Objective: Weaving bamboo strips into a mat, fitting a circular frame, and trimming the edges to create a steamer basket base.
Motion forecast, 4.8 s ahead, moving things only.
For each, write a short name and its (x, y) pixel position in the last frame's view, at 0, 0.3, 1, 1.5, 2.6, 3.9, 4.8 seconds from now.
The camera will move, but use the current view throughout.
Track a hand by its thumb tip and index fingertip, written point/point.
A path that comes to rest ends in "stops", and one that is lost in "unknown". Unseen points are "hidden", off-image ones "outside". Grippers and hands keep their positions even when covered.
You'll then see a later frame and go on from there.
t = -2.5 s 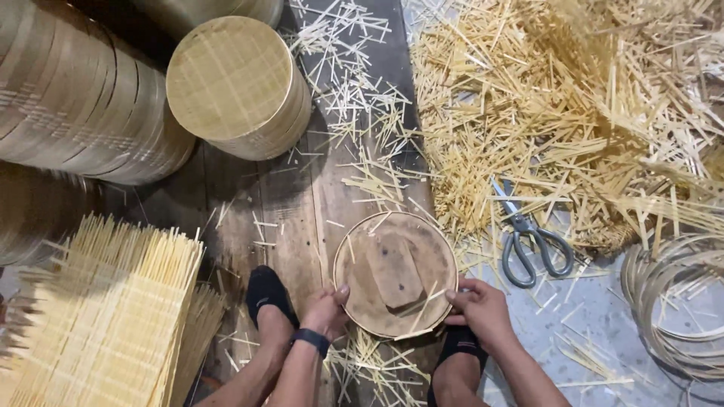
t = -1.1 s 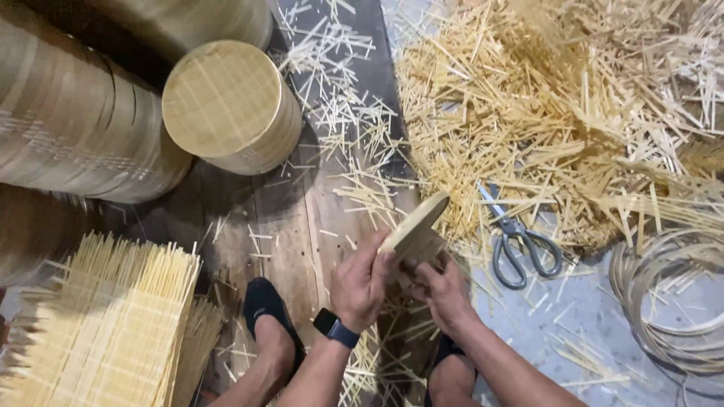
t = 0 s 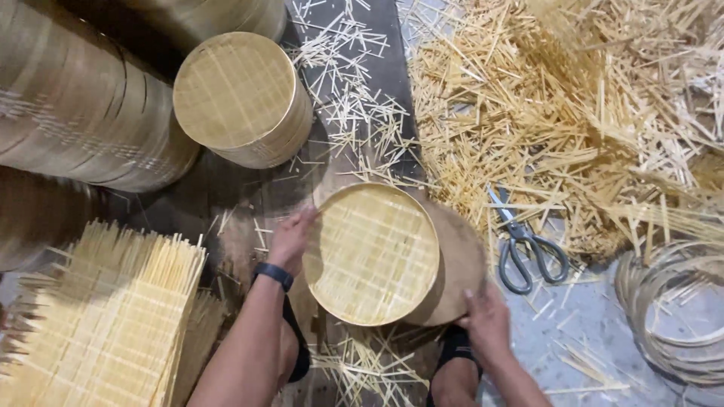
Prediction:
round woven bamboo steamer base: (371, 254) (388, 257) (297, 99) (233, 81) (238, 87) stops
round wooden disc mold: (436, 263) (416, 259) (374, 250) (374, 250) (374, 250) (374, 250) hidden
square woven bamboo mat: (104, 328) (104, 328) (104, 328) (104, 328) (123, 338) outside (390, 254)
left hand: (312, 211)/(319, 215) (350, 211)/(345, 204) (285, 174)/(300, 171) (252, 142)/(259, 133) (159, 374)/(124, 333) outside (360, 277)/(329, 255)
right hand: (467, 291)/(464, 282) (448, 306)/(441, 304) (458, 306)/(451, 298) (461, 306)/(452, 298) (456, 291)/(447, 285) (456, 281)/(447, 280) (486, 255)/(504, 243)

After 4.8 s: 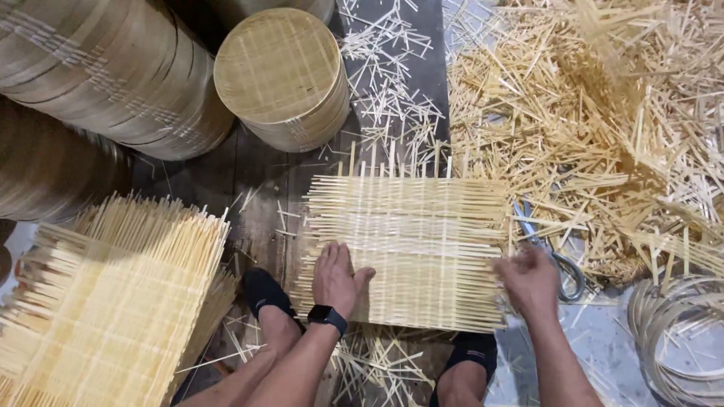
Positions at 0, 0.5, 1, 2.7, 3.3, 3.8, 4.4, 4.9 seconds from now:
square woven bamboo mat: (404, 249) (405, 248) (401, 234) stops
thin bamboo hoop: hidden hidden hidden outside outside (455, 275) (411, 220) (408, 238)
left hand: (370, 268)/(341, 243) (375, 272)/(350, 243) (390, 305)/(410, 258) (472, 217)/(491, 219) (391, 234)/(416, 301) (374, 224)/(382, 232) (320, 194)/(340, 203) (349, 233)/(346, 230)
right hand: (498, 260)/(515, 250) (439, 277)/(460, 252) (448, 274)/(471, 249) (683, 318)/(675, 295) (408, 317)/(400, 298) (525, 210)/(527, 192) (533, 218)/(514, 205) (466, 235)/(474, 222)

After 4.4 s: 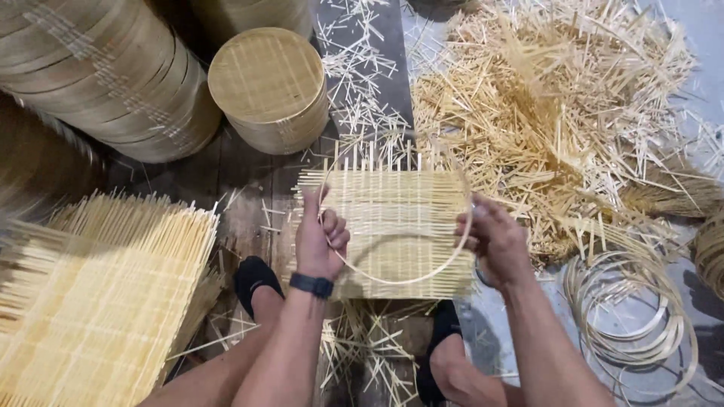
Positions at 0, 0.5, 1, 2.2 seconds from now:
thin bamboo hoop: (395, 211) (383, 240) (378, 241) (380, 248)
left hand: (316, 190)/(334, 198) (331, 236)/(327, 234) (326, 245)/(321, 236) (329, 240)/(324, 235)
right hand: (489, 204)/(473, 198) (432, 235)/(437, 224) (432, 229)/(436, 226) (427, 229)/(436, 225)

